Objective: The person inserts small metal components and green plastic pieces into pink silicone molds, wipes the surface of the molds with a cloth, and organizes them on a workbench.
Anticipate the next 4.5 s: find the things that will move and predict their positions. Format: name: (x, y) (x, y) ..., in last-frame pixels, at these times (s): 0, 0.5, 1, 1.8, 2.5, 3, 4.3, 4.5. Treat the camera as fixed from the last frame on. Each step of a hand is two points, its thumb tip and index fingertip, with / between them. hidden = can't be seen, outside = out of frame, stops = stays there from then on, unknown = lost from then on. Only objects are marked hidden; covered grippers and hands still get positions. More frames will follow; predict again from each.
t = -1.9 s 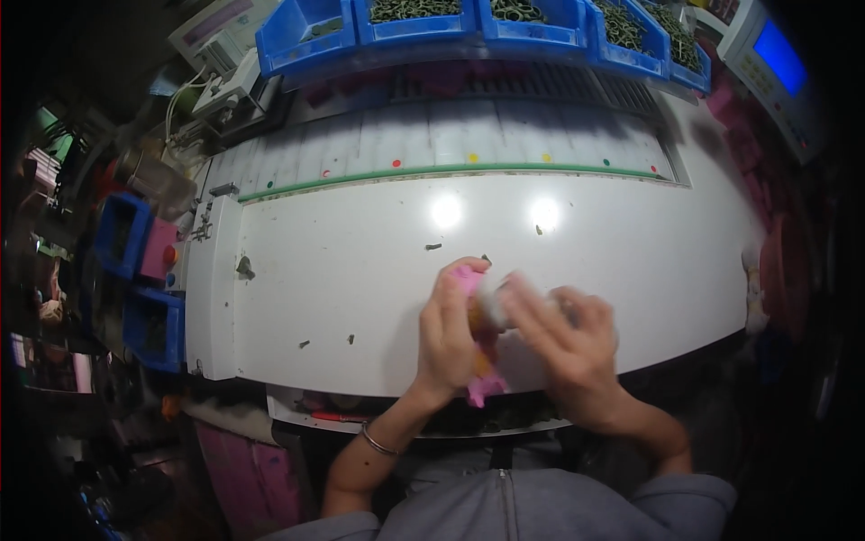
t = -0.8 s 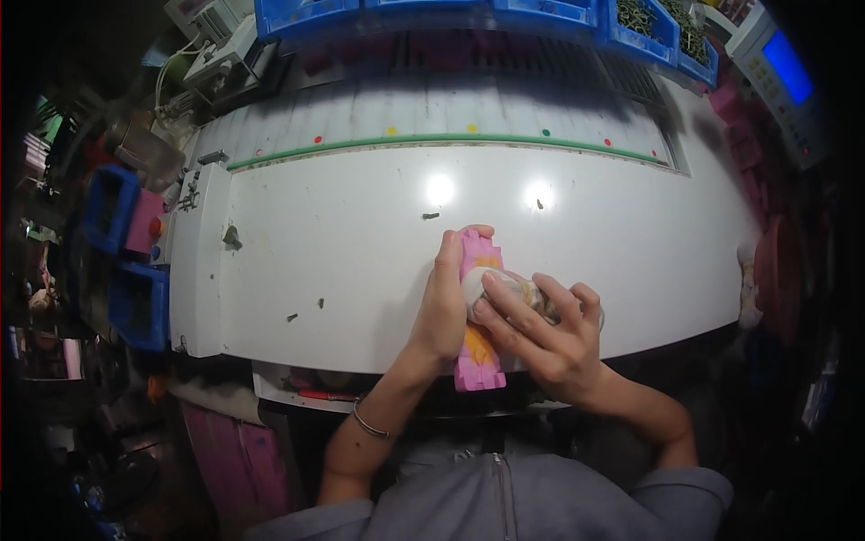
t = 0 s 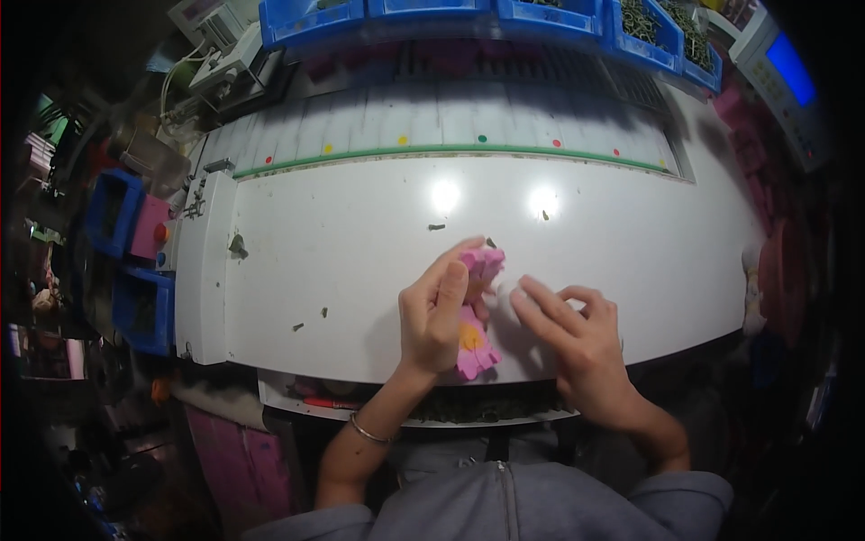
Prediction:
white cloth pouch bound with rubber bands: (530, 314) (606, 271) stops
pink mold with orange cavity: (477, 308) (500, 312) (466, 292) (248, 125) (224, 131) (224, 131) hidden hidden
left hand: (451, 263)/(469, 235) (431, 275)/(509, 266) (487, 293)/(496, 243) (253, 129)/(241, 135) (373, 265)/(310, 212) (458, 405)/(451, 321) (454, 101)/(427, 54) (466, 88)/(453, 55)
right hand: (552, 360)/(510, 308) (501, 342)/(503, 282) (479, 323)/(483, 281) (481, 291)/(474, 276) (490, 298)/(513, 223) (484, 390)/(461, 346) (536, 98)/(525, 66) (509, 76)/(504, 57)

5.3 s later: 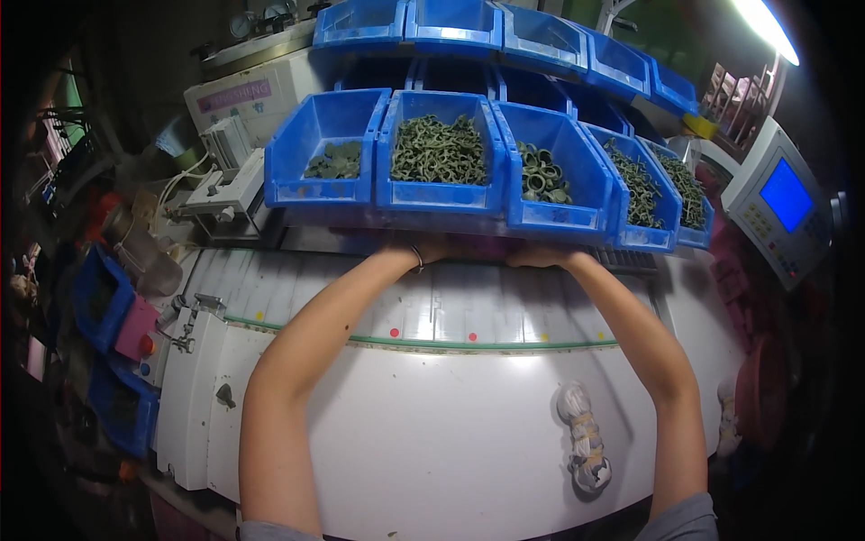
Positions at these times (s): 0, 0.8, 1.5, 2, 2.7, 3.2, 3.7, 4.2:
pink mold with yellow dot: hidden hidden hidden (437, 321) (440, 372) stops
pink mold with red writing: hidden (471, 264) (466, 263) (464, 319) (476, 371) stops
pink mold with yellow dot: hidden (504, 268) (505, 265) (512, 321) (505, 381) (504, 379) (511, 376) (514, 380)
pink mold with yellow dot: hidden (532, 268) (535, 264) (548, 327) hidden hidden hidden (548, 399)
pink mold with yellow dot and blue writing: hidden hidden hidden hidden (568, 372) (573, 365) (583, 362) (586, 395)
left hand: (481, 249)/(472, 208) (484, 294)/(446, 274) (474, 293)/(439, 263) (459, 357)/(448, 293) (462, 408)/(448, 334) (374, 208)/(355, 181) (400, 222)/(389, 185) (399, 240)/(390, 212)
right hand: (508, 267)/(508, 243) (518, 286)/(515, 228) (510, 290)/(501, 231) (511, 348)/(512, 283) (504, 407)/(515, 336) (503, 407)/(513, 335) (502, 406)/(516, 334) (445, 300)/(457, 259)

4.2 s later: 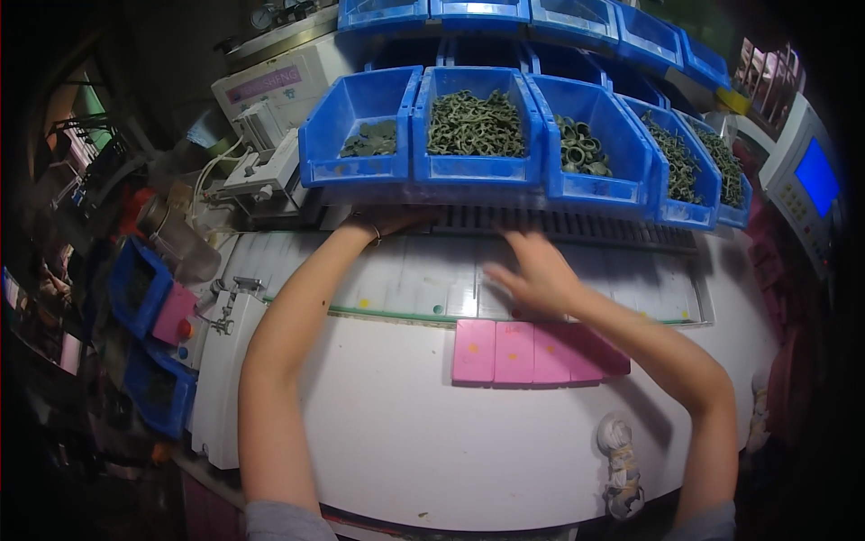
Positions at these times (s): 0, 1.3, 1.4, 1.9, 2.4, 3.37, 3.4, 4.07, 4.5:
pink mold with yellow dot: hidden hidden hidden hidden (371, 314) (369, 339) stops
pink mold with blue dot: hidden (480, 349) (496, 347) (491, 353) (494, 345) (463, 339) (483, 335) stops
pink mold with yellow dot: (474, 352) hidden hidden hidden hidden (498, 339) (523, 336) stops
pink mold with red writing: (514, 352) hidden hidden hidden hidden (532, 340) (563, 341) stops
pink mold with yellow dot: (550, 353) (550, 353) (550, 353) (550, 353) (550, 353) (563, 340) (595, 340) stops
pink mold with yellow dot: (584, 357) (584, 357) (584, 357) (584, 357) (584, 357) (591, 341) (621, 342) stops
pink mold with yellow dot and blue writing: (615, 358) (615, 358) (615, 358) (615, 358) (615, 358) (610, 389) (616, 349) hidden hidden
left hand: (443, 216)/(434, 189) (435, 376)/(421, 300) (438, 346)/(423, 286) (402, 179)/(389, 158) (379, 339)/(366, 286) (367, 382)/(352, 330) (361, 390)/(345, 340) (290, 530)/(244, 507) (290, 529)/(247, 508)
right hand: (490, 276)/(502, 235) (480, 383)/(477, 315) (498, 384)/(497, 314) (496, 392)/(495, 318) (504, 383)/(502, 318) (606, 367)/(617, 306) (613, 364)/(621, 305) (554, 367)/(543, 324) (413, 461)/(405, 414)

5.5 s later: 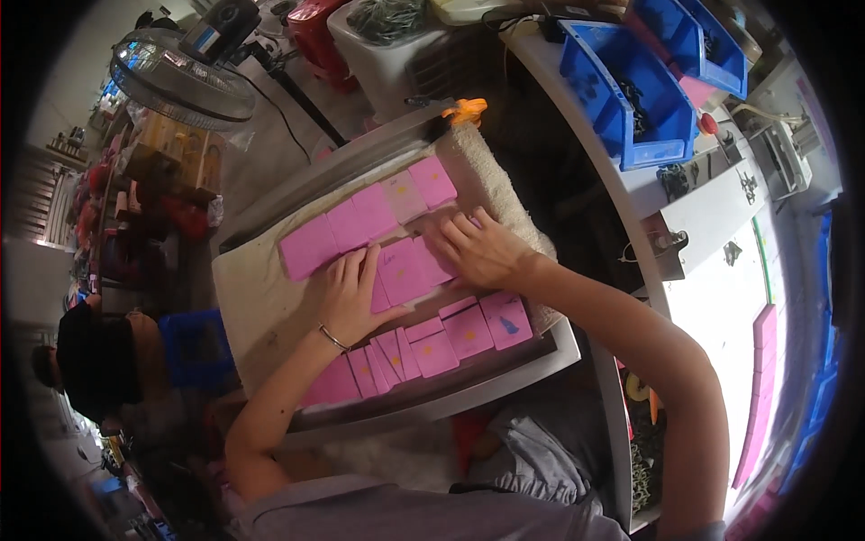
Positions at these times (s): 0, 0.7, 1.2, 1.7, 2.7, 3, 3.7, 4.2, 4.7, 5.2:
pink mold with blue V mark: (374, 289) (676, 394) (749, 389) (744, 375) stops
pink mold marked 600: (401, 272) (687, 403) (744, 409) stops
pink mold with green dot: (432, 260) (702, 420) (740, 435) (726, 417) (738, 430) stops
pink mold with green cavity: (453, 241) (713, 432) (740, 458) (718, 448) (711, 469) (711, 479) (717, 484) (716, 480) (713, 469) (711, 468)
left hand: (403, 310)/(373, 244) (648, 423)/(711, 366) (729, 425)/(766, 393) (698, 461)/(733, 440) (692, 470)/(730, 453) (684, 486)/(725, 461) (707, 480)/(729, 466) (711, 466)/(727, 451) (696, 480)/(708, 465) (695, 480)/(704, 471)
right hand: (452, 283)/(434, 230) (669, 437)/(721, 397) (707, 459)/(750, 440) (712, 516)/(730, 506) (702, 481)/(696, 483) (700, 488)/(695, 477) (701, 489)/(698, 484) (705, 495)/(718, 484) (698, 484)/(700, 485) (699, 487)/(698, 490)

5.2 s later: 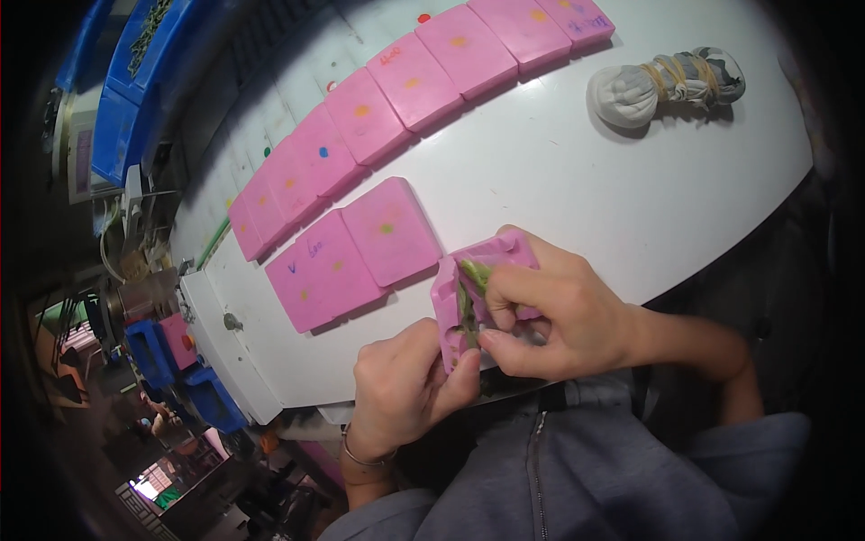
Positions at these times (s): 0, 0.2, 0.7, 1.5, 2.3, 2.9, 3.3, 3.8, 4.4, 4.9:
pink mold with green cavity: (473, 287) (474, 286) (476, 285) (467, 284) (441, 351) (428, 361) (434, 340) (445, 332) (436, 316) (427, 321)
green molded piece with stem: (468, 311) (473, 305) (476, 301) (443, 296) (411, 343) (397, 384) (425, 329) (432, 322) (433, 323) (417, 344)
left hand: (481, 346)/(448, 350) (483, 345)/(450, 349) (478, 348)/(466, 322) (447, 329)/(433, 312) (318, 377)/(466, 228) (327, 418)/(463, 278) (351, 370)/(440, 260) (355, 334)/(453, 256) (389, 371)/(446, 251) (350, 347)/(446, 257)
right hand: (494, 341)/(519, 320) (490, 343)/(519, 321) (489, 332)/(514, 317) (494, 313)/(514, 306) (473, 269)/(460, 254) (494, 216)/(464, 188) (508, 309)/(487, 291) (517, 300)/(500, 293) (499, 326)/(471, 317) (493, 356)/(480, 342)

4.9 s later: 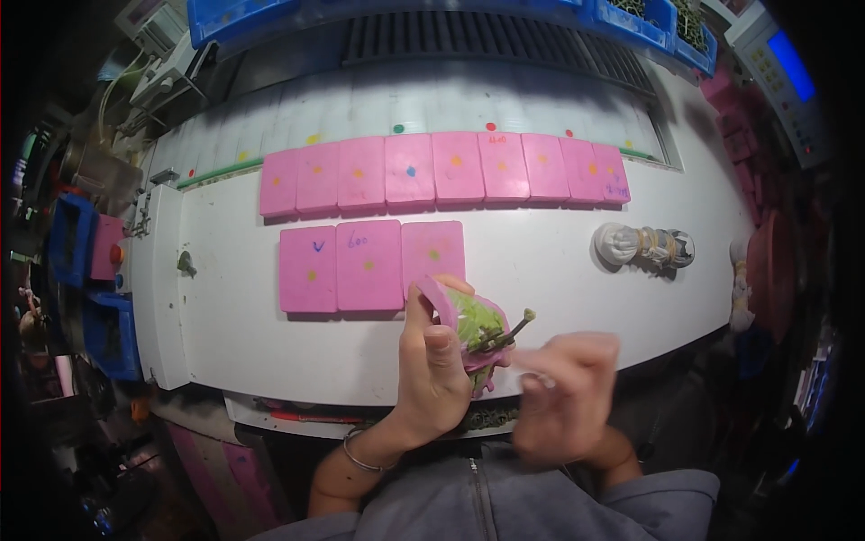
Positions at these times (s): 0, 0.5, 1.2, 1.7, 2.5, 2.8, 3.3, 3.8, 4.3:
white cloth pouch bound with rubber bands: (643, 248) (643, 248) (549, 312) (563, 306) (546, 311) (560, 317) (535, 333) (618, 275) (618, 275)
pink mold with green cavity: (470, 333) (494, 338) (484, 307) (496, 311) (499, 314) (464, 310) (459, 281) (516, 314) (530, 328)
green molded piece with stem: (497, 337) (541, 333) (536, 312) (532, 297) (532, 297) (532, 297) (532, 297) (532, 297) hidden
left hand: (430, 328)/(475, 296) (454, 301)/(486, 295) (478, 312)/(475, 258) (487, 321)/(483, 265) (498, 321)/(501, 258) (421, 250)/(491, 247) (413, 248)/(474, 224) (466, 279)/(510, 235) (540, 365)/(523, 264)
right hand: (509, 371)/(518, 353) (530, 341)/(539, 335) (565, 338)/(546, 286) (566, 355)/(551, 288) (565, 344)/(529, 282) (564, 354)/(539, 297) (556, 364)/(517, 320) (563, 385)/(561, 367) (546, 337)/(549, 297)

